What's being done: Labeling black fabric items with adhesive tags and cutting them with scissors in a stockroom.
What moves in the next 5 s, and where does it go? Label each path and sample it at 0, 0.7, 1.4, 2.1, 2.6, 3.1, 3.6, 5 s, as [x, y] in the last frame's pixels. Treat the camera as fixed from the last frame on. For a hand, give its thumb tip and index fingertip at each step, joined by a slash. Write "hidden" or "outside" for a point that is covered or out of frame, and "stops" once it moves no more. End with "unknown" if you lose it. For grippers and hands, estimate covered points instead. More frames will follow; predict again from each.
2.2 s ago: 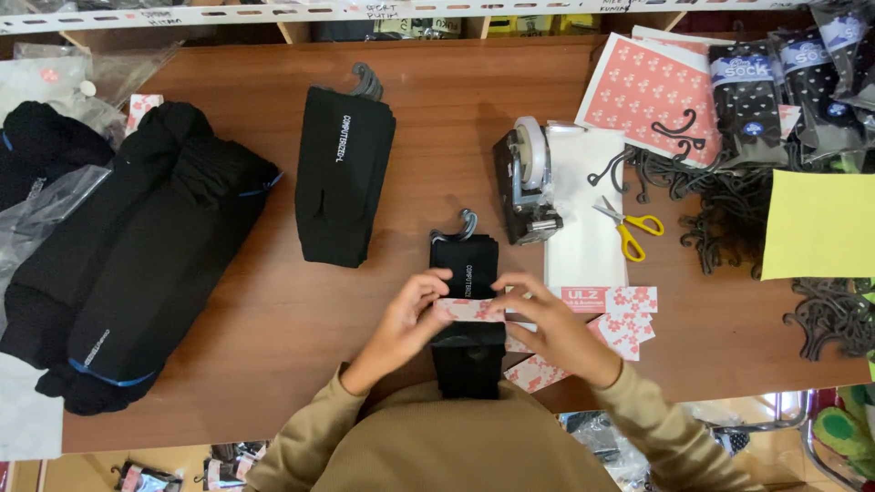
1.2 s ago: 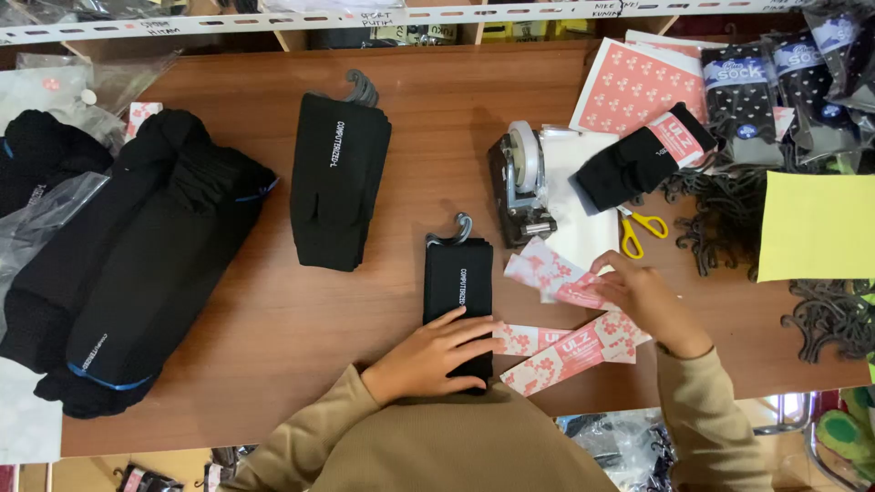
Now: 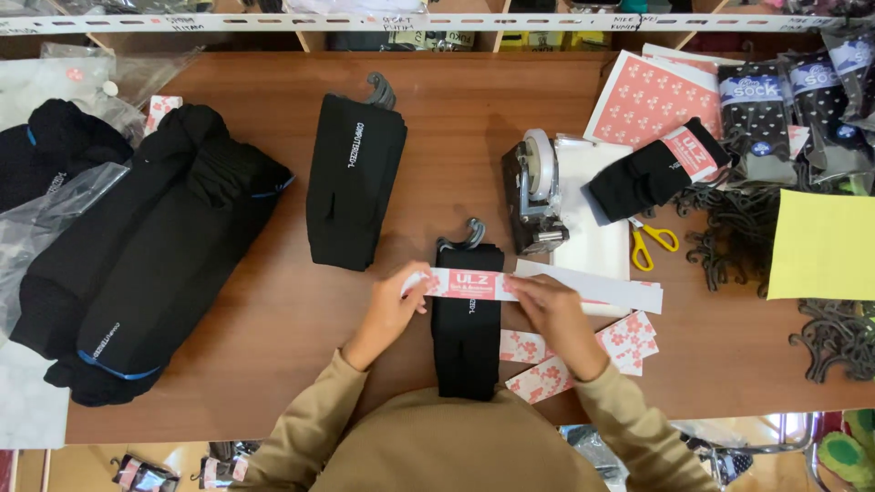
black sock pair with hook: [468, 320] [473, 314] [475, 348] [476, 355] [499, 324] [664, 169] stops
black sock pair with hook: hidden [469, 276] [469, 276] [469, 276] [469, 276] [469, 276] [469, 276] [468, 304]
pink floral label strip: [472, 284] [473, 294] [476, 329] [473, 333] [497, 322] [704, 145] stops
pink floral label strip: [591, 287] [591, 287] [591, 287] [591, 287] [591, 287] [583, 285] [594, 292] [469, 281]
left hand: [430, 282]/[432, 270] [440, 308]/[453, 295] [474, 346]/[467, 335] [476, 346]/[466, 337] [423, 293]/[432, 281] [473, 334]/[477, 306] [474, 339]/[477, 309] [449, 281]/[440, 252]
right hand: [513, 292]/[501, 283] [505, 313]/[500, 302] [552, 223]/[548, 226] [485, 334]/[489, 307] [543, 332]/[536, 303] [581, 303]/[583, 274] [601, 305]/[606, 302] [495, 286]/[502, 258]

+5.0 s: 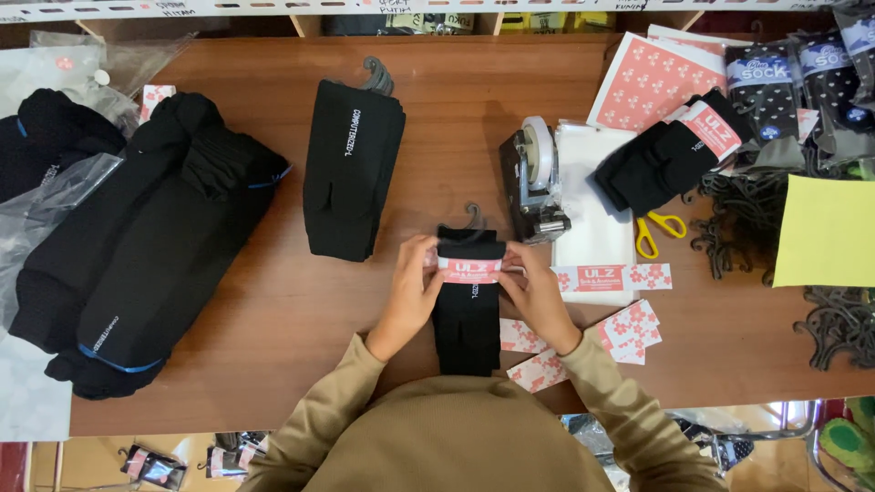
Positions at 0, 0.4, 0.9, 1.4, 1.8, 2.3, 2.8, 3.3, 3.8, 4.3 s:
black sock pair with hook: [468, 294] [469, 330] [469, 332] [470, 333] [470, 334] [684, 171] [664, 152] stops
pink floral label strip: [469, 271] [470, 308] [472, 311] [472, 311] [472, 313] [717, 146] [707, 134] stops
pink floral label strip: [602, 277] [602, 277] [602, 277] [602, 277] [602, 277] [602, 277] [595, 287] [544, 333] [510, 316] [512, 314]
left hand: [448, 271]/[439, 241] [437, 314]/[467, 310] [467, 328]/[459, 320] [467, 325]/[460, 319] [467, 324]/[457, 311] [461, 296]/[466, 275] [490, 362]/[505, 325] [436, 311]/[431, 307] [440, 314]/[436, 311] [439, 315]/[431, 304]
right hand: [495, 275]/[502, 247] [506, 311]/[487, 314] [553, 217]/[549, 218] [518, 280]/[509, 275] [508, 313]/[511, 286] [728, 218]/[749, 202] [603, 280]/[602, 274] [540, 308]/[530, 292] [501, 311]/[500, 318] [507, 309]/[505, 308]

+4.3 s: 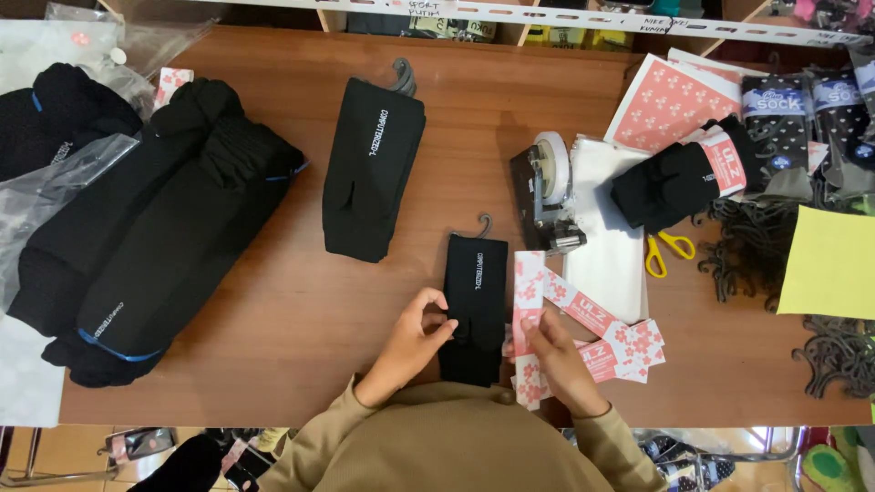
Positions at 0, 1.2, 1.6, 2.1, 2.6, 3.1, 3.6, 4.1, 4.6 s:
black sock pair with hook: [474, 309] [474, 309] [477, 315] [479, 338] [481, 341] [481, 341] [482, 346] [711, 213] [689, 181]
black sock pair with hook: [370, 168] [370, 168] [370, 168] [370, 168] [370, 168] [370, 168] [370, 168] [370, 168] [430, 249]
pink floral label strip: [528, 328] [480, 270] [480, 277] [482, 314] [487, 316] [486, 318] [485, 321] [762, 185] [737, 165]
left hand: [453, 324]/[446, 313] [452, 273]/[447, 267] [458, 280]/[452, 250] [450, 319]/[479, 313] [484, 335]/[472, 321] [488, 332]/[472, 321] [487, 334]/[471, 317] [356, 167]/[324, 110] [470, 267]/[407, 209]
right hand: [523, 323]/[519, 322] [510, 280]/[510, 272] [504, 281]/[514, 257] [516, 315]/[500, 319] [572, 233]/[569, 235] [562, 271]/[558, 272] [518, 328]/[524, 296] [764, 236]/[773, 248] [585, 313]/[590, 303]

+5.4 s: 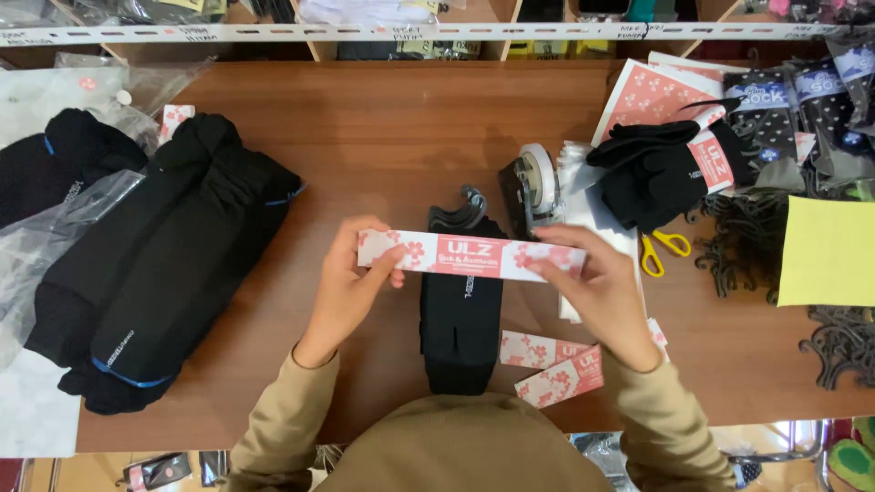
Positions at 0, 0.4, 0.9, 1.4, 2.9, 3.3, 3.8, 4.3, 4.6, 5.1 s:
black sock pair with hook: [461, 307] [461, 307] [470, 308] [471, 357] [473, 342] [648, 168] stops
black sock pair with hook: hidden hidden [464, 247] [464, 247] [464, 247] [464, 247] [469, 299] [469, 321] stops
pink floral label strip: [470, 256] [465, 263] [463, 269] [474, 334] [474, 333] [686, 146] stops
pink floral label strip: [588, 368] [588, 368] [588, 368] [588, 368] [588, 368] [588, 368] [585, 322] [588, 330] [600, 314] [472, 271]
left hand: [399, 255]/[396, 241] [434, 265]/[425, 259] [431, 300]/[446, 281] [437, 351]/[455, 343] [408, 298]/[400, 261] [427, 299]/[400, 251] [473, 321]/[423, 244] [475, 343]/[416, 261] [466, 352]/[412, 277] [406, 277]/[399, 258]
right hand: [532, 271]/[531, 236] [497, 276]/[502, 261] [504, 307]/[500, 296] [591, 248]/[584, 246] [519, 330]/[510, 319] [707, 275]/[711, 239] [573, 340]/[575, 309] [582, 333]/[583, 320] [594, 318]/[587, 317] [532, 288]/[530, 262]

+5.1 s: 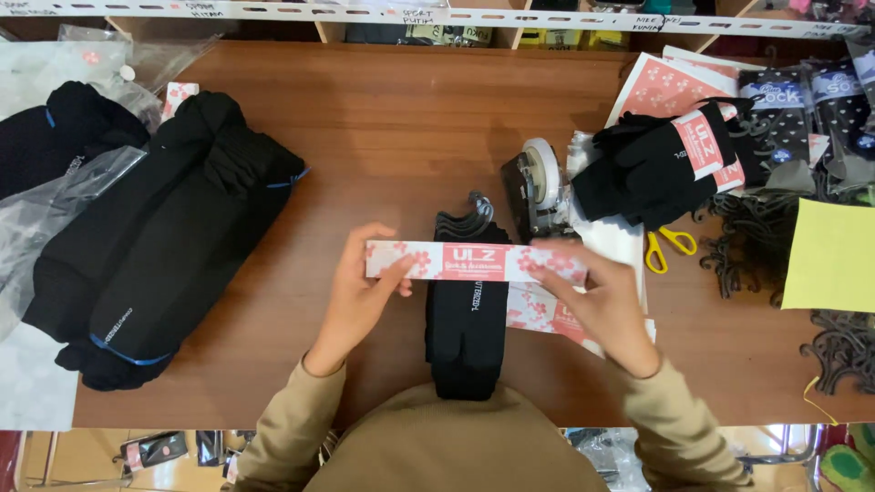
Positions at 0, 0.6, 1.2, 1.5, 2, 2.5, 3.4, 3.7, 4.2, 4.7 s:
black sock pair with hook: [466, 314] [469, 310] [471, 356] [472, 357] [474, 360] [472, 357] [666, 180] stops
pink floral label strip: [474, 261] [471, 274] [477, 334] [475, 335] [479, 339] [477, 337] [730, 165] stops
pink floral label strip: [569, 318] [569, 318] [569, 318] [569, 318] [569, 318] [569, 318] [576, 313] [566, 330] [482, 313] [471, 268]
left hand: [408, 265]/[401, 246] [442, 275]/[433, 236] [421, 342]/[459, 340] [468, 358]/[459, 342] [471, 357]/[461, 349] [473, 352]/[456, 346] [422, 297]/[423, 267] [434, 306]/[432, 273] [426, 305]/[430, 287] [434, 264]/[436, 262]
right hand: [534, 281]/[533, 254] [508, 284]/[522, 239] [528, 330]/[509, 322] [565, 231]/[553, 231] [558, 273]/[556, 275] [512, 341]/[533, 310] [561, 326]/[559, 299] [564, 326]/[570, 316] [537, 341]/[527, 317] [512, 279]/[508, 266]

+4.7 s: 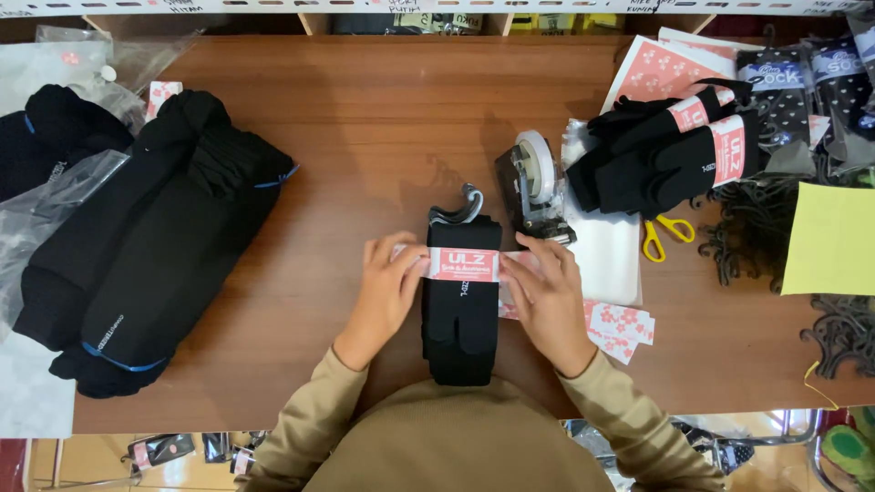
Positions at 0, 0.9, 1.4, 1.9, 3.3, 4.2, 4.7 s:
black sock pair with hook: [461, 303] [467, 343] [465, 345] [467, 349] [665, 155] stops
black sock pair with hook: hidden [461, 262] [461, 262] [461, 262] [461, 262] [461, 262] [454, 309]
pink floral label strip: [463, 265] [468, 323] [469, 324] [472, 329] [710, 146] stops
pink floral label strip: [585, 316] [585, 316] [585, 316] [585, 316] [569, 311] [461, 266] [457, 277]
left hand: [427, 261]/[429, 258] [424, 332]/[458, 331] [466, 341]/[455, 335] [469, 342]/[455, 334] [505, 292]/[499, 220] [401, 266]/[393, 246] [436, 271]/[424, 248]
right hand: [507, 274]/[503, 261] [545, 296]/[529, 293] [557, 259]/[559, 257] [563, 271]/[558, 276] [575, 322]/[575, 298] [521, 285]/[520, 254] [490, 285]/[498, 258]

